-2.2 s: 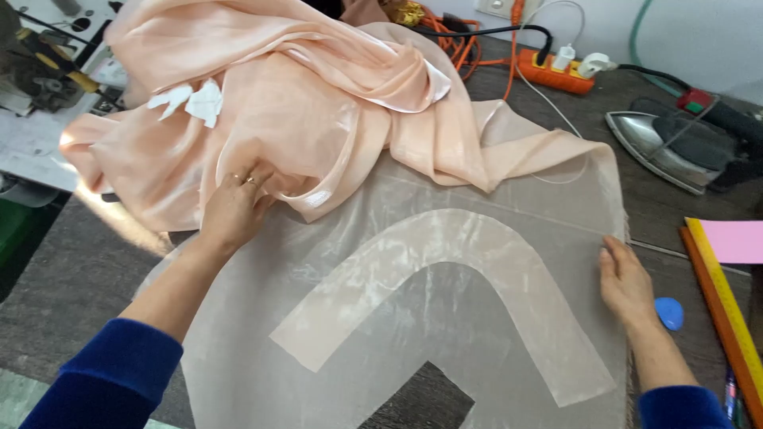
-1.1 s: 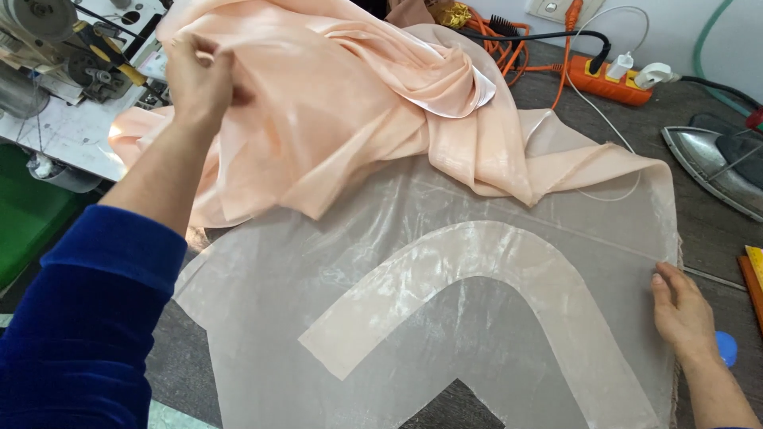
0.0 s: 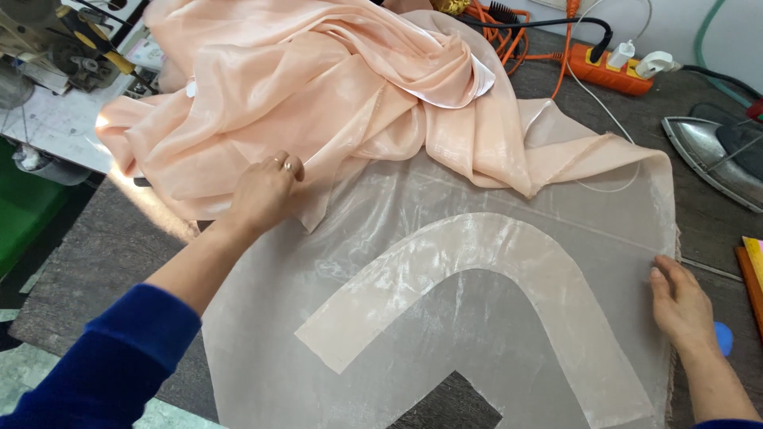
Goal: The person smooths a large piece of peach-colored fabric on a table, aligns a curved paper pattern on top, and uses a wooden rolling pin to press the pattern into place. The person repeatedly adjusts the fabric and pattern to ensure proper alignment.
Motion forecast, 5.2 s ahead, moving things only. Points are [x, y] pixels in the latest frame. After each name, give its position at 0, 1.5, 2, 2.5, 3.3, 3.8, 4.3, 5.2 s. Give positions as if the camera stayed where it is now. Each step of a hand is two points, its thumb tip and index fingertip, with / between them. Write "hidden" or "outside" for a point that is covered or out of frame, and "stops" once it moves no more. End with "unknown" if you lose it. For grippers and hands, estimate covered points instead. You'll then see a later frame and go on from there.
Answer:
left hand: [279, 191]/[295, 179] [301, 179]/[283, 180] [285, 172]/[274, 172] [334, 213]/[330, 168] [364, 225]/[364, 186] [369, 226]/[370, 189] [358, 234]/[356, 198] [267, 302]/[265, 302]
right hand: [657, 273]/[657, 260] [644, 264]/[657, 248] [641, 265]/[655, 247] [648, 276]/[668, 254] [639, 282]/[659, 262] [649, 280]/[666, 259] [690, 311]/[691, 295] [644, 400]/[644, 398]

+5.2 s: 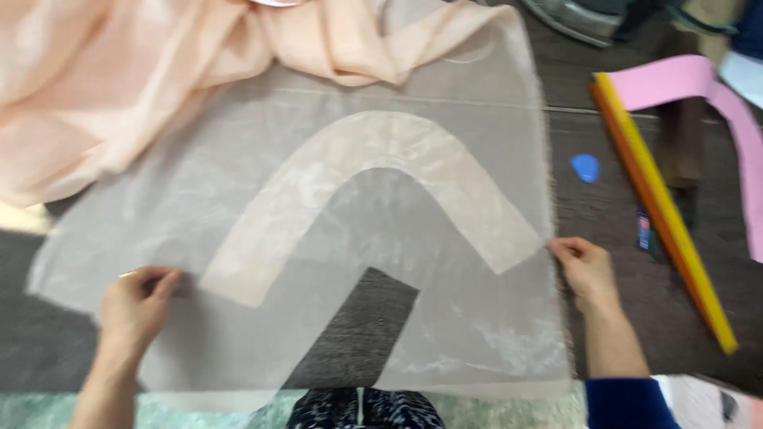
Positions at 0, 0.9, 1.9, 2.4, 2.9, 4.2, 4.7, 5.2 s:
left hand: [177, 276]/[177, 277] [214, 280]/[203, 281] [203, 275]/[197, 283] [205, 271]/[195, 275] [190, 269]/[191, 268] [202, 269]/[201, 276] [213, 257]/[200, 259] [201, 268]/[191, 269]

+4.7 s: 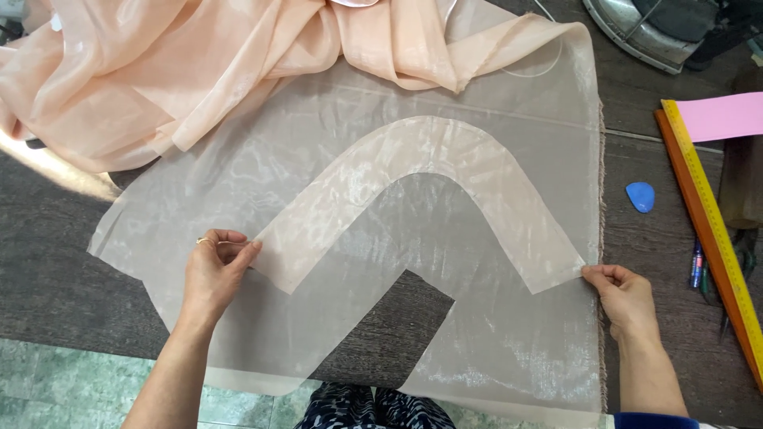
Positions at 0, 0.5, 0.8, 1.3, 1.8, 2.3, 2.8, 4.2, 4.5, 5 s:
curved pale peach pattern piece: [427, 144] [424, 149] [423, 151] [422, 166] [420, 182] [423, 189] [422, 193] [415, 202] stops
left hand: [256, 243]/[243, 244] [244, 252]/[235, 252] [240, 254]/[228, 254] [224, 266]/[217, 264] [232, 283]/[224, 282] [219, 291]/[212, 289] [213, 293]/[206, 291] [216, 303]/[207, 300] stops
right hand: [585, 269]/[586, 272] [587, 278]/[589, 282] [592, 283]/[594, 282] [606, 298]/[610, 302] [593, 335]/[597, 337] [601, 334]/[606, 340] [594, 340]/[598, 346] [598, 356]/[602, 360] stops

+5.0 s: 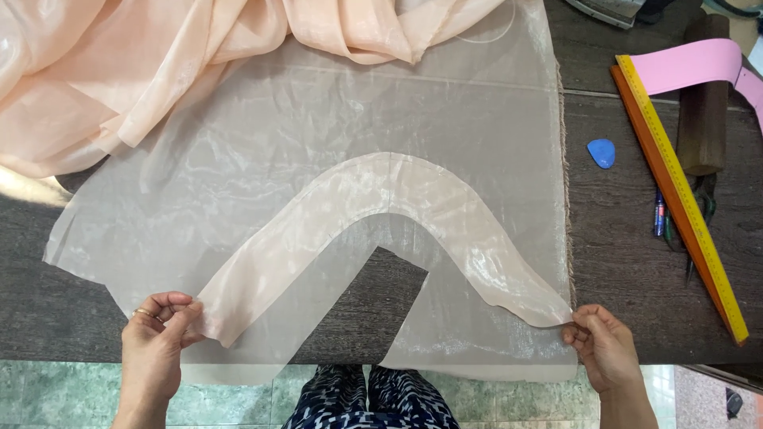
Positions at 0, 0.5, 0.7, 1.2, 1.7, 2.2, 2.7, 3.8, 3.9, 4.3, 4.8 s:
left hand: [195, 305]/[187, 302] [196, 303]/[187, 304] [189, 300]/[185, 303] [189, 299]/[190, 303] [218, 312]/[198, 310] [214, 312]/[201, 312] [214, 324]/[205, 289] [226, 318]/[226, 308] [227, 319]/[229, 307] stops
right hand: [575, 314]/[578, 319] [575, 307]/[573, 310] [581, 306]/[568, 296] [570, 317]/[548, 311] [563, 316]/[546, 307] [562, 319]/[544, 313] stops

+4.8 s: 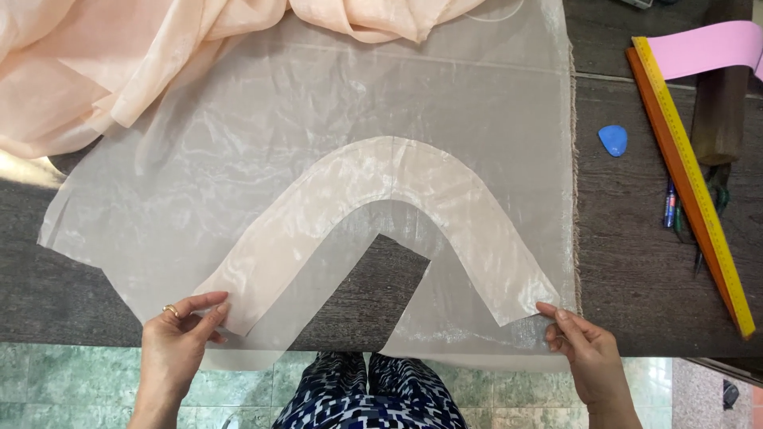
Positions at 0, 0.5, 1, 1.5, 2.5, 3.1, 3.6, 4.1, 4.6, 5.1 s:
large sheer peach fabric: [256, 46] [256, 46] [256, 46] [256, 46] [256, 46] [256, 46] [256, 46] [236, 47] [240, 49] [243, 43]
left hand: [226, 307]/[226, 297] [228, 305]/[229, 296] [228, 306]/[228, 296] [227, 305]/[227, 295] [218, 306]/[222, 301] [192, 177]/[176, 143] [226, 147]/[214, 106] [231, 148]/[223, 107] [233, 139]/[222, 100] [230, 119]/[219, 81]
right hand: [561, 314]/[542, 307] [563, 310]/[546, 302] [562, 312]/[546, 303] [564, 311]/[547, 303] [566, 311]/[550, 307] [567, 187]/[582, 155] [542, 141]/[566, 113] [533, 143]/[555, 118] stops

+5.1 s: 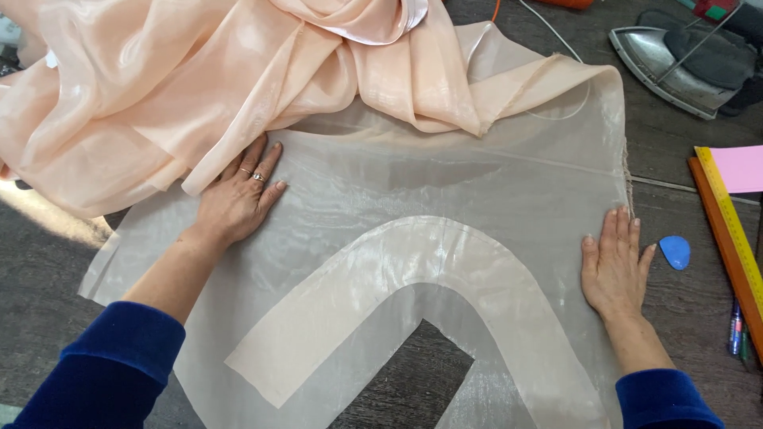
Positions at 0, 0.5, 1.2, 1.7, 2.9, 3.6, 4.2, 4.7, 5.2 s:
left hand: [282, 184]/[277, 146] [282, 185]/[278, 147] [282, 188]/[275, 149] [281, 193]/[276, 152] [281, 197]/[277, 157] [281, 183]/[275, 146] [285, 134]/[275, 111] [278, 124]/[259, 118] [285, 137]/[271, 102]
right hand: [591, 237]/[613, 212] [590, 235]/[612, 210] [592, 240]/[615, 214] [593, 245]/[616, 218] [601, 201]/[620, 173] [589, 177]/[607, 155] stops

